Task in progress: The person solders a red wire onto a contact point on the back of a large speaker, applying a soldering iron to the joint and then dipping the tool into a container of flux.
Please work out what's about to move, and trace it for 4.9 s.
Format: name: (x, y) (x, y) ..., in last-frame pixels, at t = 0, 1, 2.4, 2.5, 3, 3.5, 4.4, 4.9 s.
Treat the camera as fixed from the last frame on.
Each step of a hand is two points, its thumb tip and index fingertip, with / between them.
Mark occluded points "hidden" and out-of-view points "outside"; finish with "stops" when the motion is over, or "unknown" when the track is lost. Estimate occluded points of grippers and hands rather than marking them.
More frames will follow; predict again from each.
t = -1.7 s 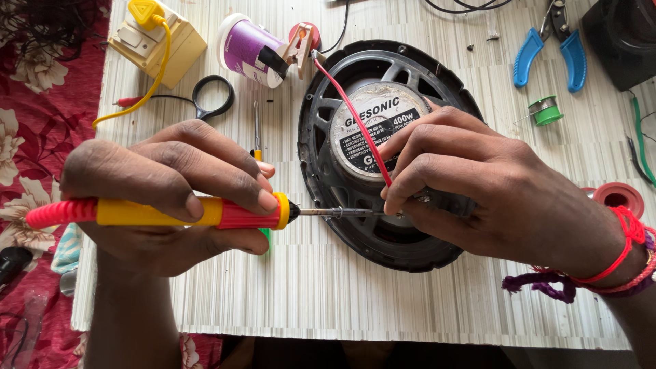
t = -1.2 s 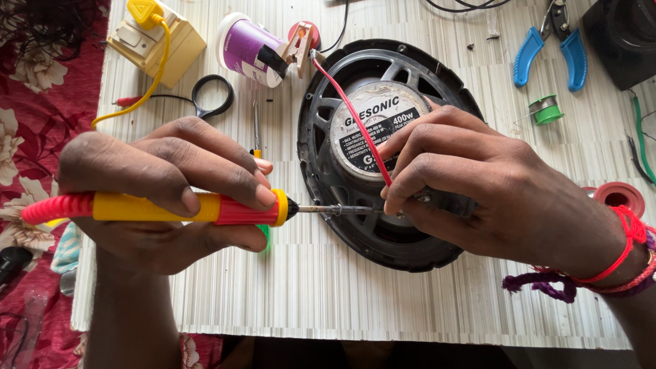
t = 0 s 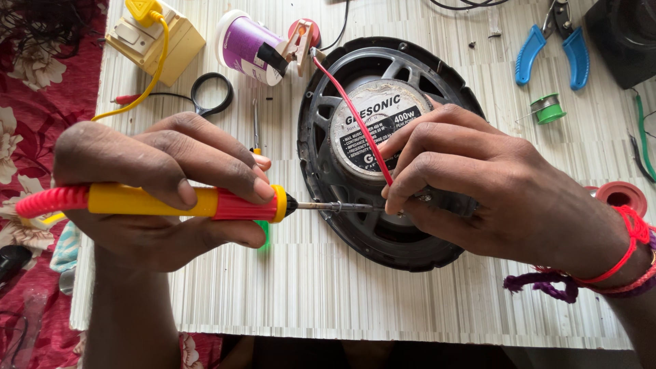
left hand: (255, 241)/(190, 190) (264, 234)/(183, 184) (259, 231)/(181, 180) (259, 231)/(184, 185) (259, 237)/(194, 184) (254, 233)/(185, 182) (257, 232)/(195, 178) (257, 232)/(193, 177)

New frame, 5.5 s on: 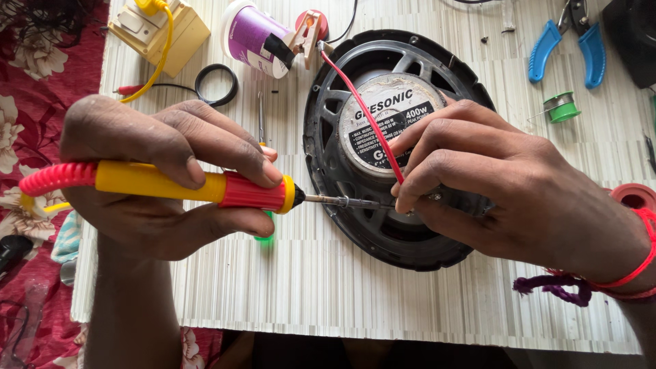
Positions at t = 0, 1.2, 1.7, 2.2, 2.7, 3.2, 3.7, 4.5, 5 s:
yellow and red soldering iron: (212, 188) (211, 191) (209, 194) (203, 192) (154, 180) (137, 98) (145, 98) (159, 101) (163, 103)
red wire: (371, 119) (369, 119) (370, 118) (370, 118) (373, 118) (380, 106) (370, 104) (373, 101) (372, 99)
left hand: (263, 230)/(199, 174) (265, 230)/(199, 178) (265, 228)/(197, 180) (264, 227)/(185, 179) (222, 211)/(145, 131) (96, 78)/(83, 59) (109, 80)/(91, 65) (129, 88)/(99, 68) (134, 89)/(104, 69)
right hand: (409, 222)/(411, 205) (407, 222)/(410, 205) (409, 222)/(411, 205) (410, 222)/(413, 205) (410, 216)/(413, 202) (417, 208)/(418, 198) (415, 207)/(413, 200) (417, 205)/(415, 197) (419, 203)/(414, 195)

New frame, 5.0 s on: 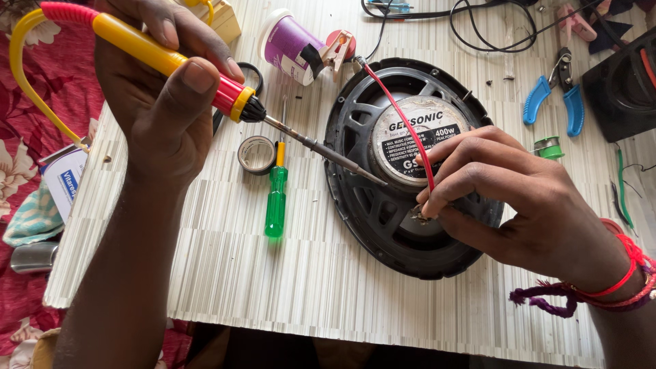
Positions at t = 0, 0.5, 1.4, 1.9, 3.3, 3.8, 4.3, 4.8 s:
yellow and red soldering iron: (219, 90) (220, 92) (200, 85) (211, 85) (316, 126) (357, 138) (356, 133) (356, 130)
red wire: (406, 122) (406, 122) (402, 124) (353, 144) (397, 133) (406, 143) stops
left hand: (202, 72)/(171, 49) (204, 71)/(170, 48) (184, 64)/(161, 45) (192, 64)/(165, 44) (328, 153)/(308, 97) (361, 188)/(364, 119) (360, 179)/(362, 115) (366, 171)/(364, 111)
right hand: (432, 219)/(434, 209) (432, 219)/(434, 207) (440, 206)/(415, 191) (435, 198)/(437, 177) (436, 225)/(438, 202) (433, 226)/(437, 202) (434, 218)/(433, 198) (466, 221)/(445, 208)

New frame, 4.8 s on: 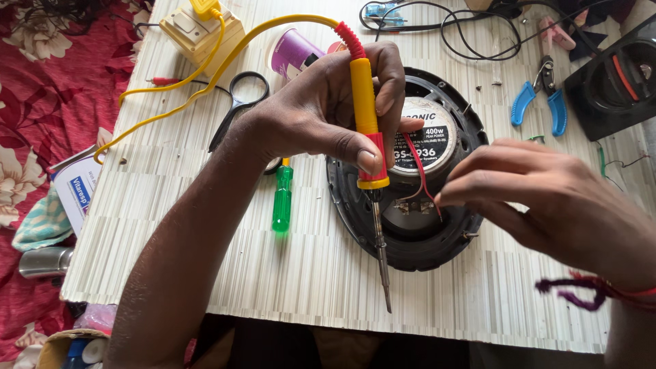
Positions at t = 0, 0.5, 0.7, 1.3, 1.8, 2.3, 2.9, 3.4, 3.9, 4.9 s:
yellow and red soldering iron: (367, 127) (370, 127) (368, 124) (374, 128) (375, 130) (373, 128) (354, 109) (305, 133) (298, 132) (303, 131)
red wire: (410, 145) (412, 145) (411, 145) (414, 148) (416, 148) (410, 148) (392, 148) (387, 143) (385, 140) (381, 141)
left hand: (377, 163)/(373, 110) (379, 161)/(377, 111) (378, 160)/(376, 111) (387, 169)/(379, 119) (387, 169)/(379, 121) (386, 168)/(376, 119) (355, 143)/(351, 89) (327, 186)/(299, 91) (319, 185)/(301, 105) (322, 180)/(293, 91)
right hand: (465, 212)/(445, 201) (462, 208)/(428, 210) (470, 197)/(428, 207) (462, 213)/(435, 209) (458, 223)/(450, 205) (458, 218)/(440, 204) (450, 218)/(429, 208) (450, 210)/(429, 209) (455, 216)/(436, 208) (461, 209)/(432, 206)

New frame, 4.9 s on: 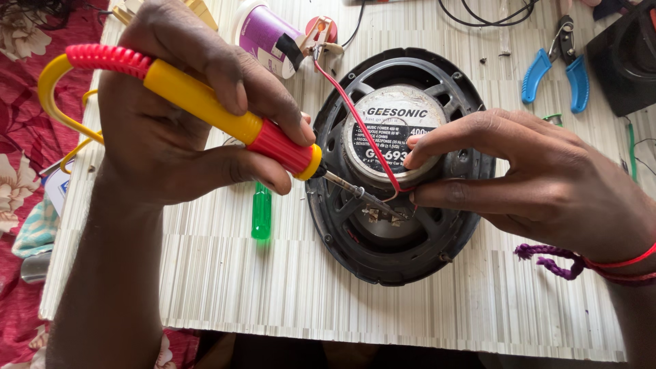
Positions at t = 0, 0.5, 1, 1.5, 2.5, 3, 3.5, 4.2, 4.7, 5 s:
yellow and red soldering iron: (247, 128) (247, 125) (243, 123) (247, 128) (248, 131) (247, 132) (247, 134) (249, 135) (251, 138) (252, 144)
left hand: (280, 182)/(225, 82) (278, 183)/(226, 88) (272, 182)/(227, 86) (277, 184)/(225, 84) (280, 187)/(226, 88) (278, 188)/(236, 96) (279, 192)/(228, 98) (279, 191)/(240, 100) (280, 195)/(239, 101) (287, 200)/(240, 106)

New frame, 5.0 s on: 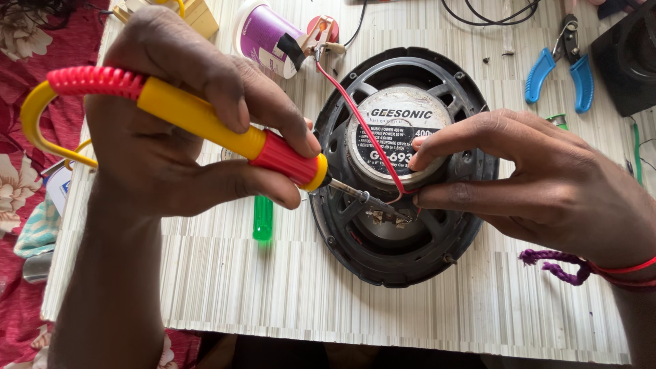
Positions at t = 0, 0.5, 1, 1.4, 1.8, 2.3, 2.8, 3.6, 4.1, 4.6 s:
yellow and red soldering iron: (249, 142) (254, 181) (254, 175) (253, 169) (246, 161) (249, 157) (254, 161) (248, 160) (252, 165) (252, 164)
left hand: (286, 200)/(236, 104) (295, 238)/(251, 161) (291, 231)/(254, 154) (287, 222)/(252, 144) (284, 214)/(244, 124) (301, 204)/(244, 110) (301, 211)/(247, 117) (292, 216)/(239, 130) (295, 219)/(244, 130) (301, 213)/(244, 118)

